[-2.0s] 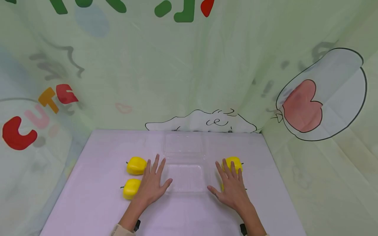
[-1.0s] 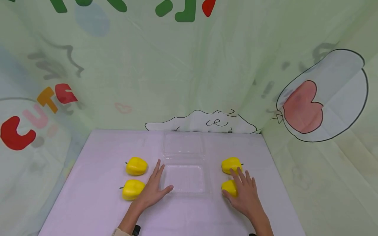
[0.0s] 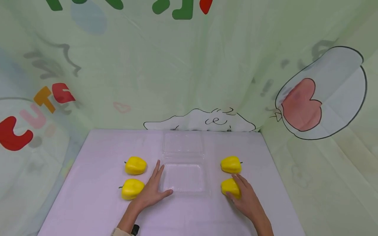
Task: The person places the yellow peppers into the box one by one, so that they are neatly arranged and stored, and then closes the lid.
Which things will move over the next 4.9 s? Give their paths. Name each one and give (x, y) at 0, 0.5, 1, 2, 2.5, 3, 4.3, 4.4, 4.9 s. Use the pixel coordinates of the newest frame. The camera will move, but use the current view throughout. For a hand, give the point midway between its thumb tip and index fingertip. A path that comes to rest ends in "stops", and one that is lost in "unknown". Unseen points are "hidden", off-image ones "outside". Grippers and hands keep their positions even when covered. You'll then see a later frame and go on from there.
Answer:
yellow bell pepper: (230, 187) (230, 188) (231, 187) (224, 182) (215, 180) (207, 179) (193, 181) stops
right hand: (239, 184) (238, 184) (239, 183) (232, 179) (223, 178) (215, 178) (201, 180) stops

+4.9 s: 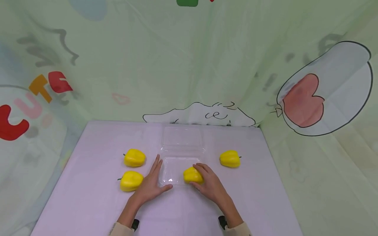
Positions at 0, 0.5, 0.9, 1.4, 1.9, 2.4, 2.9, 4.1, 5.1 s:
right hand: (200, 174) (199, 174) (199, 174) (200, 173) (201, 174) (212, 168) (230, 160) (246, 157) (244, 156)

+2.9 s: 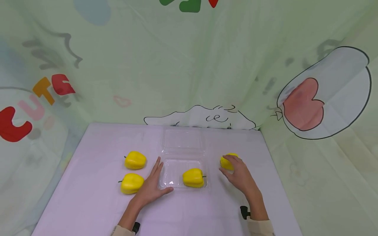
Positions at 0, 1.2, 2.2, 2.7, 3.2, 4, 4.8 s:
right hand: (230, 163) (246, 159) (244, 159) (244, 158) (244, 158) (245, 157) (239, 157)

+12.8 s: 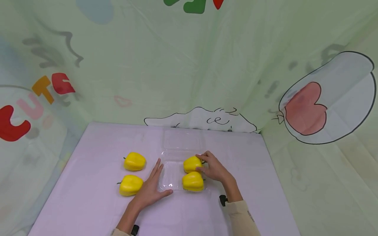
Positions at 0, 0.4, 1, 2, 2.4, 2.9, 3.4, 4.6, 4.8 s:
right hand: (204, 162) (205, 162) (208, 163) (208, 178) stops

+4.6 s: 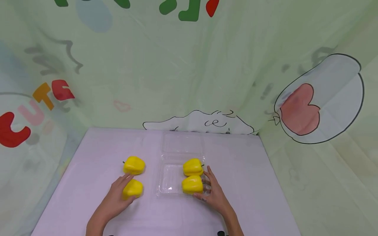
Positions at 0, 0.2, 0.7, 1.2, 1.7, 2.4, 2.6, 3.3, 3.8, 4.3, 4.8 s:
yellow bell pepper: (132, 189) (132, 189) (132, 189) (132, 189) (132, 189) (136, 187) (138, 184) (159, 181) (171, 181) stops
left hand: (145, 185) (142, 187) (140, 187) (141, 187) (141, 187) (144, 184) (147, 183) (167, 181) (180, 181) stops

